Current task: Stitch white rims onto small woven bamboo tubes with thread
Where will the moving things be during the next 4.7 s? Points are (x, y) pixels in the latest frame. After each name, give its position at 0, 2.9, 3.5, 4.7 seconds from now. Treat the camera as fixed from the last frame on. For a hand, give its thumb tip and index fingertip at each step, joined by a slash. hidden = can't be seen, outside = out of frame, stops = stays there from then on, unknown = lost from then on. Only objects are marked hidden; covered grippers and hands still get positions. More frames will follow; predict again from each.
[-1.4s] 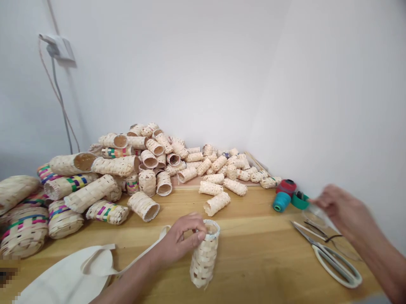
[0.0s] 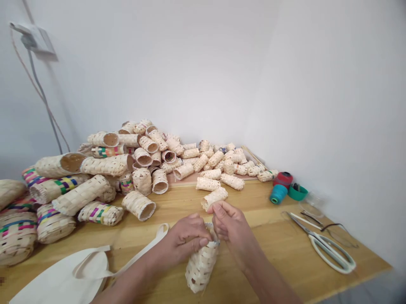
small woven bamboo tube with white rim: (202, 262) (214, 246) (211, 249) (204, 236)
sewing needle with thin thread: (213, 216) (269, 272) (215, 235) (214, 239)
left hand: (212, 242)/(213, 252) (208, 227)/(206, 230) (207, 231)/(210, 235) (207, 237)/(212, 242)
right hand: (215, 202)/(210, 215) (262, 265)/(257, 272) (223, 241)/(213, 237) (222, 249)/(215, 244)

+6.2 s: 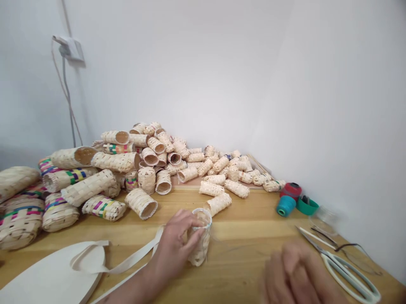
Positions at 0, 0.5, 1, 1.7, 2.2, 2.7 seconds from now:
small woven bamboo tube with white rim: (200, 237) (197, 233) (197, 233) (200, 230) (197, 235) (199, 248)
sewing needle with thin thread: hidden hidden hidden (214, 229) (215, 244) (216, 271)
left hand: (203, 228)/(204, 236) (198, 217)/(198, 225) (195, 215)/(197, 223) (200, 220)/(202, 226) (193, 210)/(191, 217) (198, 212)/(194, 219)

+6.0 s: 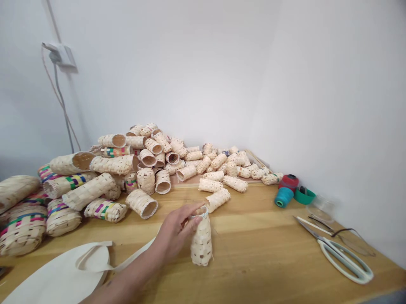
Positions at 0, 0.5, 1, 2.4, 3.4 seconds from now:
small woven bamboo tube with white rim: (201, 238) (195, 240) (194, 240) (192, 231) (196, 237)
sewing needle with thin thread: hidden hidden (208, 233) (260, 233) (204, 225)
left hand: (200, 216)/(206, 205) (198, 221)/(201, 225) (197, 224)/(199, 225) (189, 212)/(190, 219) (197, 222)/(200, 230)

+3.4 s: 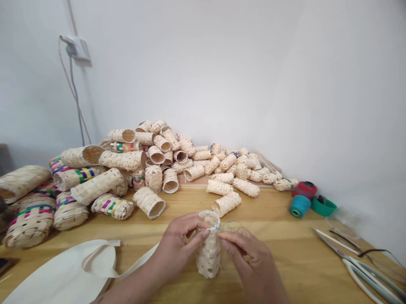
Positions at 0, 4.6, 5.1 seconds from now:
small woven bamboo tube with white rim: (209, 247) (203, 234) (205, 238)
left hand: (211, 229)/(213, 238) (202, 219)/(203, 224) (204, 223)/(206, 231)
right hand: (224, 241)/(214, 239) (251, 251)/(240, 233) (218, 233)/(215, 243)

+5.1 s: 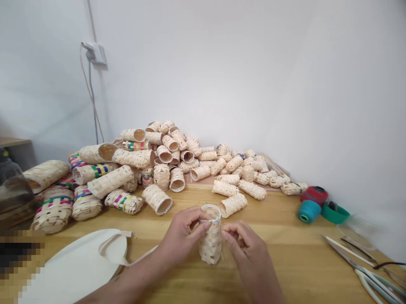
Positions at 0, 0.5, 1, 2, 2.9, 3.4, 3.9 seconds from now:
small woven bamboo tube with white rim: (211, 236) (211, 236) (211, 234) (214, 232) (209, 225) (202, 219) (206, 222)
sewing needle with thin thread: (221, 229) (217, 226) (217, 229) (225, 243) hidden hidden hidden
left hand: (211, 222)/(212, 229) (212, 222)/(213, 230) (212, 225)/(214, 233) (215, 236)/(222, 242) (211, 226)/(215, 232) (202, 209)/(205, 215) (204, 213)/(207, 219)
right hand: (224, 232)/(221, 241) (221, 231)/(215, 235) (221, 235)/(216, 239) (228, 243)/(228, 242) (261, 255)/(249, 281) unknown

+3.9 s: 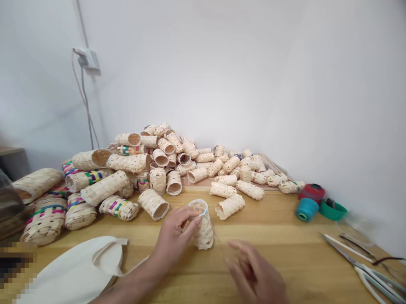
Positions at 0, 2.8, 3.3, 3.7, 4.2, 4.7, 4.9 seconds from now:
small woven bamboo tube with white rim: (202, 225) hidden hidden (215, 232) (216, 250) (212, 238) (212, 235)
sewing needle with thin thread: hidden hidden hidden hidden (222, 225) (214, 229) (214, 228)

